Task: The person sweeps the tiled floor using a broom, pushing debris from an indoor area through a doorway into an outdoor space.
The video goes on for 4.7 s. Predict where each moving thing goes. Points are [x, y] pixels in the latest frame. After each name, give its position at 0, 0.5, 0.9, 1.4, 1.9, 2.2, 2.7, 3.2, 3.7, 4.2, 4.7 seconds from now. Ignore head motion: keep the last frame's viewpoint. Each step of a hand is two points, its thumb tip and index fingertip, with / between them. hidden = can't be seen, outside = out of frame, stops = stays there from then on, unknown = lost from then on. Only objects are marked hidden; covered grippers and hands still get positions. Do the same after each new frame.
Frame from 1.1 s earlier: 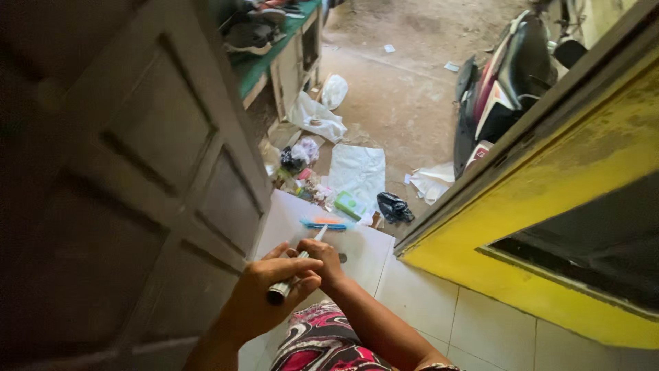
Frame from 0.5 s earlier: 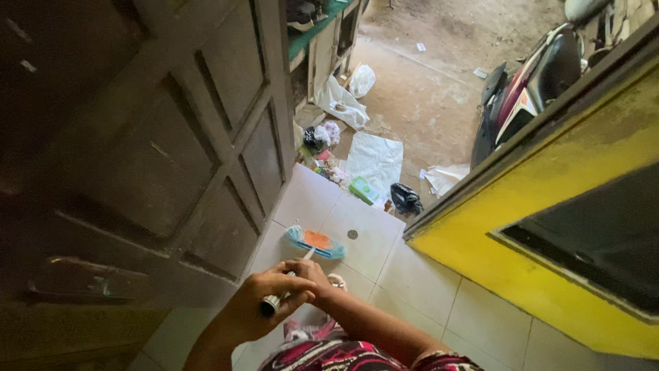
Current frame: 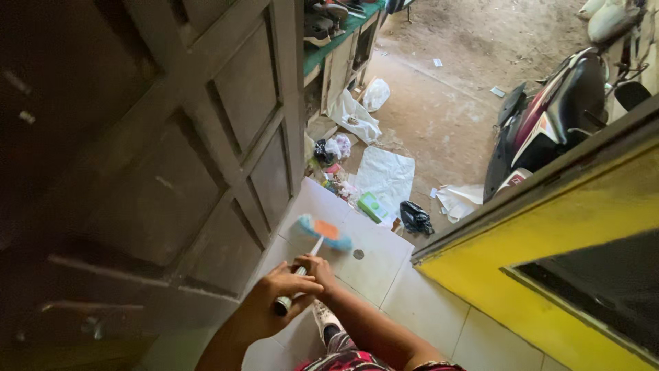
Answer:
broom with blue and orange head: [314, 250] [324, 233] [331, 211] [333, 292] [347, 282] [377, 249] [407, 304] [344, 362] outside [126, 370] outside
left hand: [311, 301]/[319, 290] [323, 265]/[328, 257] [332, 276]/[334, 265] outside/[342, 365] [371, 356]/[373, 340] [408, 353]/[407, 338] outside outside outside outside outside
right hand: [298, 275]/[297, 267] [310, 253]/[308, 246] [315, 241]/[317, 231] [312, 329]/[315, 316] [337, 289]/[330, 289] [358, 271]/[355, 262] [400, 315]/[394, 313] outside outside outside outside

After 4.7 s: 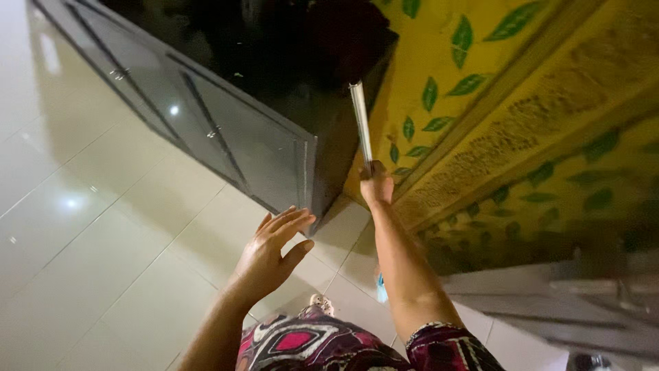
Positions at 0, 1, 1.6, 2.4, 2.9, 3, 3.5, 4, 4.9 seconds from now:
broom with blue and orange head: [371, 180] [357, 218] stops
left hand: [310, 244]/[310, 216] [168, 310]/[156, 275] outside outside outside outside outside outside outside
right hand: [362, 168]/[370, 168] [266, 248]/[285, 207] outside/[207, 323] outside outside outside outside outside outside

